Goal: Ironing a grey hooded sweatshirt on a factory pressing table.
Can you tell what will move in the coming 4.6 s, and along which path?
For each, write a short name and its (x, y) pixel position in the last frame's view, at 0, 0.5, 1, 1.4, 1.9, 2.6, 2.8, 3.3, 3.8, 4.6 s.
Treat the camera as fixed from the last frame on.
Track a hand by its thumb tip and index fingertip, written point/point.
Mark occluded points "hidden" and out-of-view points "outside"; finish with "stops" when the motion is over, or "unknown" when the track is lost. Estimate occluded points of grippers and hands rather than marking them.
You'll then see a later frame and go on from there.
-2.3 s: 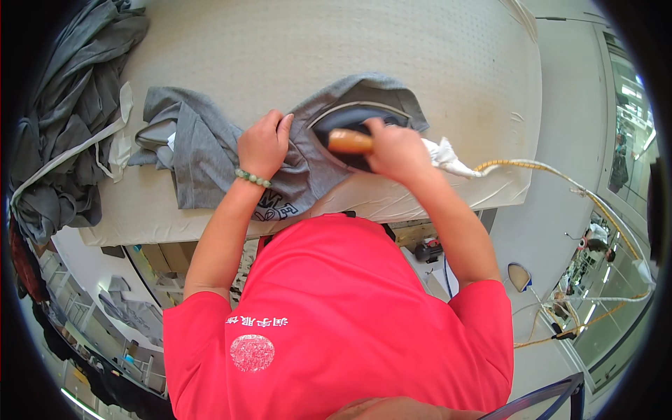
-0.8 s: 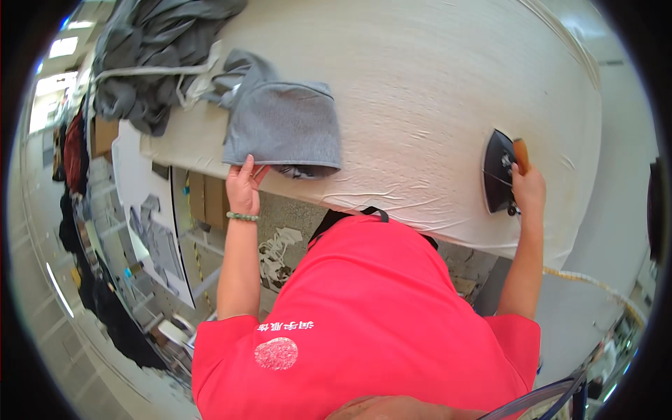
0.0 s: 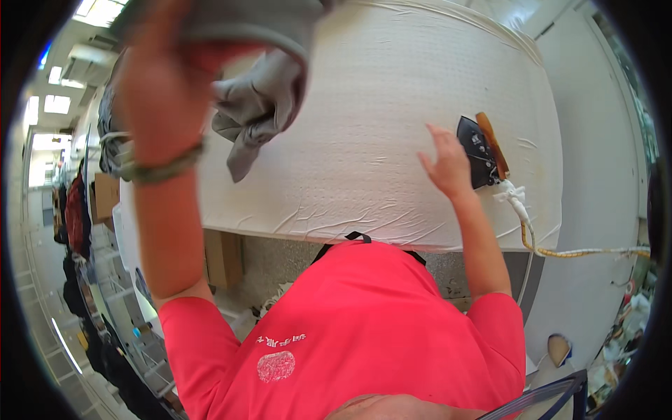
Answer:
grey hooded sweatshirt with lettering: (257, 79) (332, 146) (333, 161) (353, 152) (235, 116) (272, 140) (273, 141) (272, 151) (275, 152) (274, 146)
left hand: (179, 27)/outside (188, 199)/(196, 187) (280, 171)/(291, 176) (284, 113)/(296, 117) (195, 144)/(204, 139) (232, 167)/(241, 167) (234, 160)/(241, 162) (242, 184)/(243, 186) (314, 200)/(316, 186) (341, 187)/(344, 165)
right hand: (424, 153)/(431, 124) (428, 175)/(429, 147) (443, 143)/(449, 137) (517, 211)/(525, 213) (451, 155)/(446, 149) (408, 192)/(418, 191) (405, 198)/(415, 194) (423, 181)/(422, 171) (392, 205)/(396, 182) (396, 195)/(404, 178)

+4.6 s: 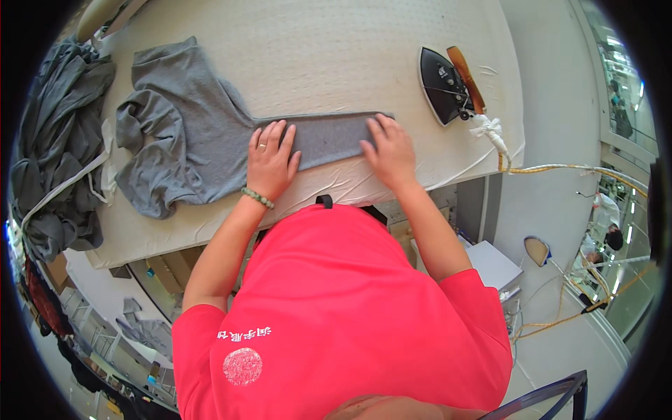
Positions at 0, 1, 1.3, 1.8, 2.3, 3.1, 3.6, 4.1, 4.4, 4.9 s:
black steam iron with wooden handle: (446, 85) (446, 85) (446, 85) (446, 85) (453, 88) (436, 122) (420, 138) (385, 117) (295, 113) (436, 99)
grey hooded sweatshirt with lettering: (205, 131) (212, 135) (212, 136) (208, 122) (212, 131) (194, 139) (200, 132) stops
left hand: (298, 152)/(296, 126) (373, 145)/(377, 122) (379, 139)/(384, 118) (379, 137)/(384, 114) (370, 139)/(374, 112) (374, 145)/(375, 111) (378, 141)/(384, 110) (305, 140)/(292, 119) (282, 164)/(267, 147) (171, 193)/(177, 187)
right hand: (363, 144)/(369, 125) (382, 132)/(376, 112) (380, 132)/(376, 112) (388, 137)/(388, 135) (443, 65)/(450, 58) (433, 122)/(433, 119) (424, 139)/(427, 125) (385, 118)/(392, 108) (292, 114)/(301, 101) (443, 89)/(448, 89)

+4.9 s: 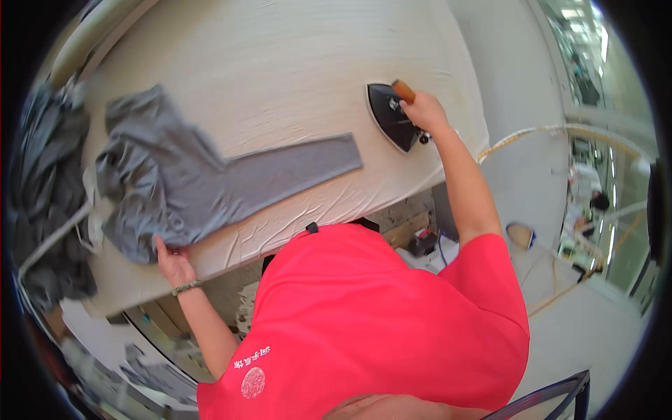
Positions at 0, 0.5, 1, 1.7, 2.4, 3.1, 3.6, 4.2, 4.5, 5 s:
black steam iron with wooden handle: (395, 113) (342, 149) (306, 142) (418, 90) stops
grey hooded sweatshirt with lettering: (178, 178) (178, 177) (177, 174) (207, 230) (198, 275) (215, 190) (219, 199) (206, 204) (200, 214) (232, 205)
left hand: (158, 236)/(163, 229) (148, 231)/(159, 231) (158, 240)/(160, 236) (143, 253)/(97, 245) (69, 340)/(57, 339) (213, 154)/(209, 139) (193, 155)/(188, 156) outside outside (261, 194)/(260, 167)
right hand: (400, 103)/(406, 101) (350, 147)/(351, 134) (309, 129)/(309, 123) (376, 67)/(358, 68) (349, 119)/(341, 112) (363, 166)/(369, 163) (387, 136)/(390, 135) (369, 150)/(369, 152) (368, 165)/(372, 154) (388, 148)/(387, 154)

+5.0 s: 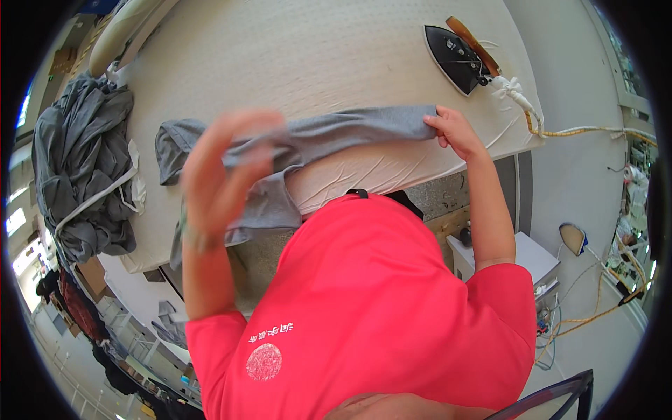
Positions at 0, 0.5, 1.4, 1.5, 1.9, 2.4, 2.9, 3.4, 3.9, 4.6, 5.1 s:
grey hooded sweatshirt with lettering: (268, 173) (241, 166) (235, 154) (235, 153) (238, 154) (231, 149) (236, 149) (235, 161) (234, 170) (237, 165) (237, 165)
left hand: (265, 150)/(266, 125) (185, 143)/(178, 147) (299, 150)/(305, 136) (295, 154)/(303, 139) (335, 136)/(347, 124) (323, 131)/(334, 119) (357, 124)/(367, 112) (374, 145)/(379, 128) (407, 137)/(409, 119) (416, 142)/(419, 122) (416, 140)/(419, 122)
right hand: (427, 115)/(427, 123) (421, 118)/(418, 98) (414, 103)/(414, 96) (420, 102)/(419, 95) (365, 129)/(361, 107) (423, 113)/(433, 103) (418, 108)/(424, 104) (413, 111)/(411, 105) (415, 108)/(412, 97) (430, 103)/(418, 86) (455, 51)/(462, 54)

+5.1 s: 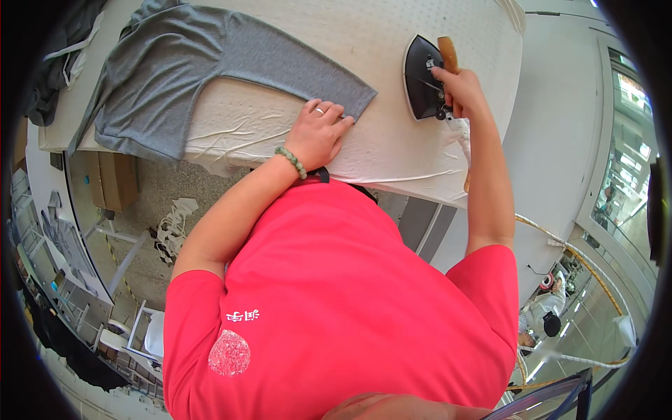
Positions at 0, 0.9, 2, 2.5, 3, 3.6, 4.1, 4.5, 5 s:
black steam iron with wooden handle: (427, 77) (365, 130) (247, 90) (428, 101) (425, 91) stops
grey hooded sweatshirt with lettering: (163, 76) (163, 76) (163, 76) (185, 83) (162, 70) (230, 120) (221, 116) (186, 147) (159, 80)
left hand: (338, 134)/(352, 118) (303, 109)/(308, 96) (180, 89)/(181, 80) (123, 67)/(120, 59) (93, 49)/(88, 46) (174, 154)/(170, 149) (128, 175)/(135, 175) (98, 209)/(102, 209) (63, 93)/(63, 87)
right hand: (437, 78)/(443, 87) (370, 130)/(384, 117) (255, 102)/(268, 84) (444, 102)/(454, 105) (234, 29)/(247, 24) (328, 116)/(335, 118) (332, 97)/(339, 97) (241, 91)/(245, 89) (248, 12)/(248, 7)

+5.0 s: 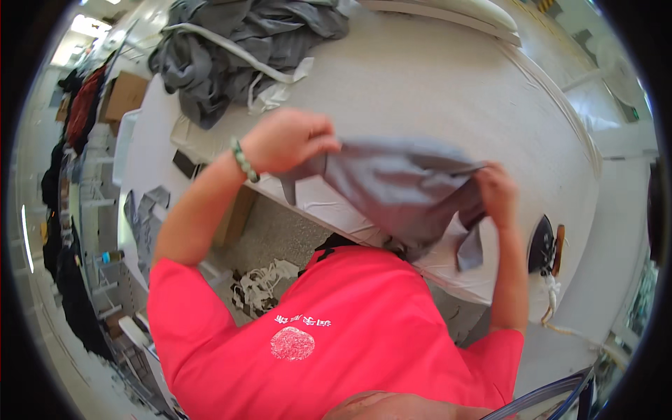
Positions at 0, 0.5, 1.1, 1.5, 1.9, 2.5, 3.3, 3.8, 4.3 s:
grey hooded sweatshirt with lettering: (399, 189) (503, 108) (517, 193) (512, 189) (442, 161) (430, 156) (425, 150) (437, 155) (440, 159)
left hand: (334, 147)/(328, 138) outside (563, 79)/(565, 83) (520, 60)/(524, 59) (400, 78)/(414, 79) (326, 126)/(330, 108) (287, 121)/(279, 111) (365, 205)/(362, 211) (352, 212)/(342, 216)
right hand: (482, 176)/(481, 171) (597, 240)/(599, 232) (573, 285)/(572, 283) (505, 244)/(513, 248) (364, 206)/(367, 203) (387, 223)/(391, 216) (422, 192)/(426, 183) (466, 230)/(471, 230) (462, 230)/(465, 236)

